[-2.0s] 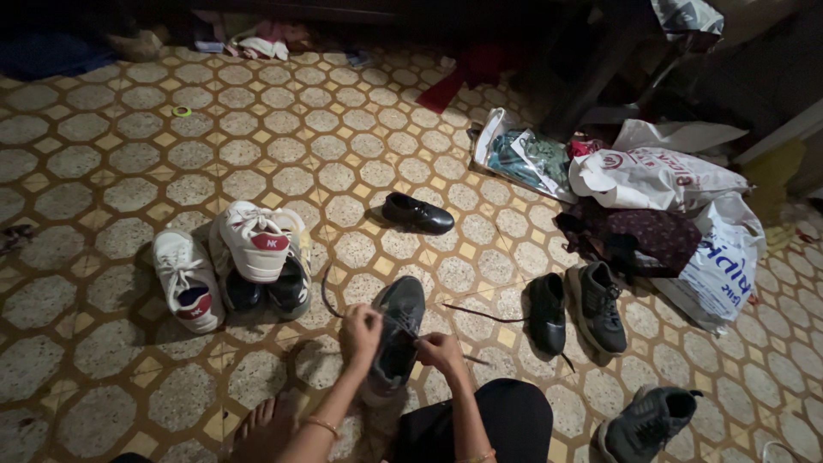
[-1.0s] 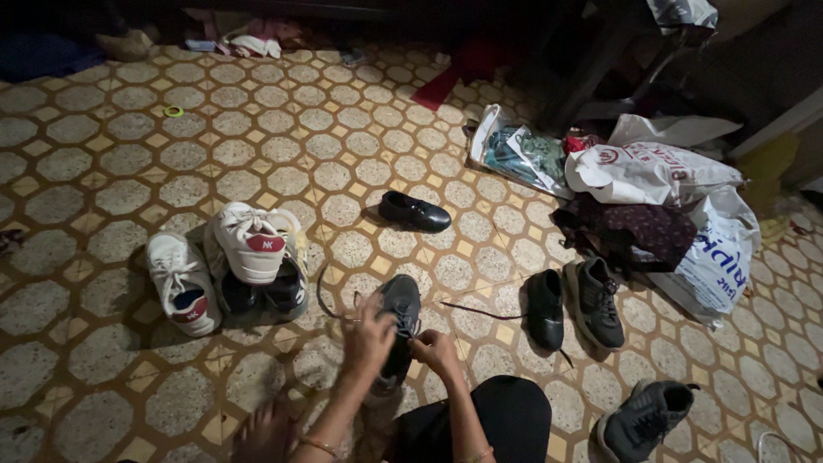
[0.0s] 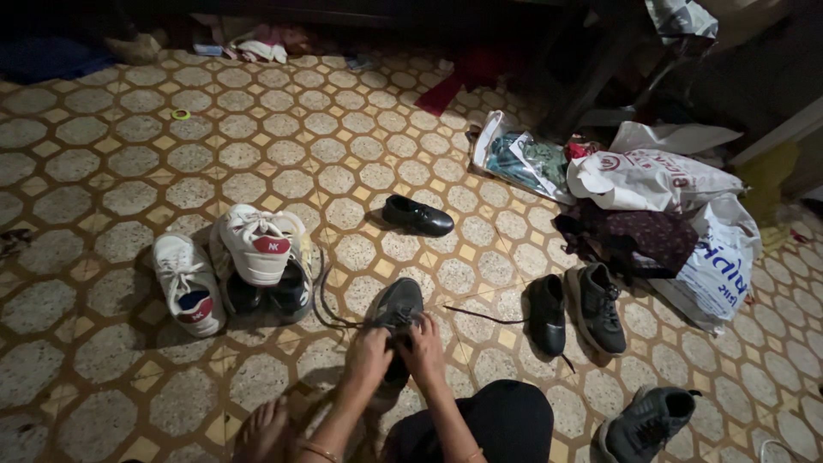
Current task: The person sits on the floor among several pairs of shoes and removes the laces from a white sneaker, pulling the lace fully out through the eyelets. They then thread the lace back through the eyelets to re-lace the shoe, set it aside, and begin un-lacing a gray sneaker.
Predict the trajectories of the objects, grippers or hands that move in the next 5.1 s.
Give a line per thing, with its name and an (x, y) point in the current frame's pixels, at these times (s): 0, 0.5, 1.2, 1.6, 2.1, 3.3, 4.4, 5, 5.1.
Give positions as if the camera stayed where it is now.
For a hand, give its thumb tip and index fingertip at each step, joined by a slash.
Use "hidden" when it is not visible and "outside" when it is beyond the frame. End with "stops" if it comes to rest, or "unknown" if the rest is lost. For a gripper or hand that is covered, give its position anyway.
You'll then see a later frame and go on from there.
dark shoelace of the gray sneaker: (396, 323) (404, 326) (416, 330) (398, 327) (420, 330) (406, 325) (411, 322) (394, 326) (396, 325)
left hand: (388, 344)/(383, 333) (384, 343)/(382, 327) (383, 344)/(385, 332) (382, 343)/(385, 331) (393, 345)/(389, 327) (385, 342)/(385, 328) (399, 328)/(396, 318) (387, 336)/(382, 341) (397, 338)/(395, 340)
right hand: (399, 343)/(403, 330) (422, 321)/(430, 316) (464, 317)/(472, 318) (396, 341)/(403, 329) (453, 317)/(458, 320) (487, 317)/(485, 316) (408, 328)/(415, 329) stops

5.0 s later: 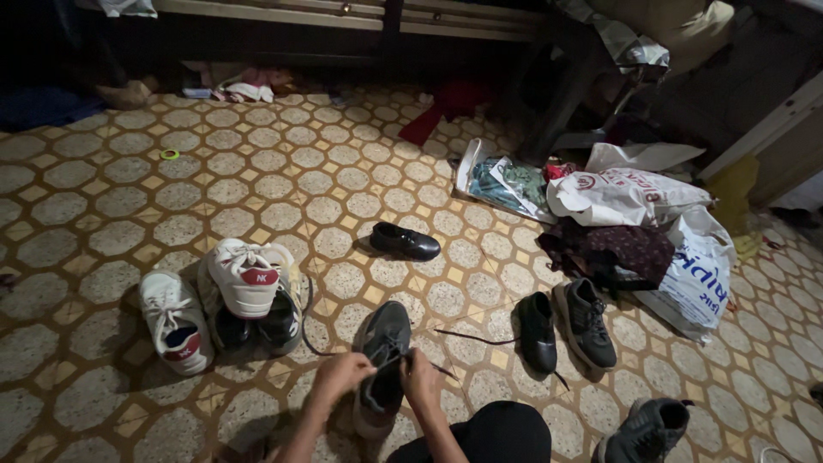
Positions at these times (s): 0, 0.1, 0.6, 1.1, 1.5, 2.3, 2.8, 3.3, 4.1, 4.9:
dark shoelace of the gray sneaker: (387, 354) (389, 352) (368, 347) (339, 350) (366, 343) (368, 350) (393, 353) (391, 347) (382, 349) (395, 355)
left hand: (380, 365)/(375, 370) (390, 366)/(389, 369) (347, 333)/(352, 332) (303, 315)/(300, 311) (378, 355)/(376, 344) (367, 360)/(369, 349) (374, 358)/(375, 347) (375, 359)/(375, 346) (377, 356)/(368, 344) (375, 362)/(373, 349)
right hand: (402, 357)/(409, 356) (402, 357)/(409, 356) (403, 356)/(408, 357) (401, 360)/(402, 345) (383, 358)/(390, 341) (375, 358)/(380, 348) (419, 334)/(431, 325) (423, 335)/(430, 327) (384, 360)/(388, 351) (429, 328)/(437, 325)

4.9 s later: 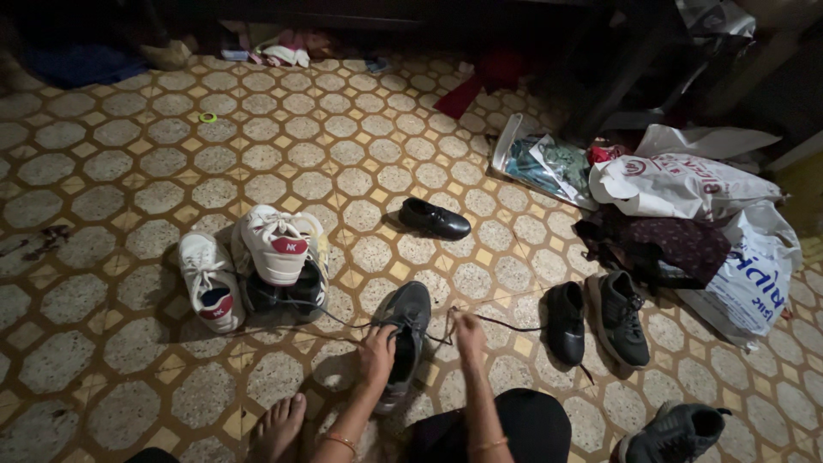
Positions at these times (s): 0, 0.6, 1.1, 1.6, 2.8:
dark shoelace of the gray sneaker: (417, 331) (415, 332) (418, 331) (404, 325) (394, 327)
left hand: (396, 335)/(395, 323) (404, 317)/(405, 316) (415, 330)/(410, 323) (400, 319)/(395, 307) (397, 323)/(398, 324)
right hand: (452, 307)/(460, 305) (413, 337)/(424, 342) (413, 335)/(422, 343) (413, 335)/(424, 341) (411, 344)/(420, 348)

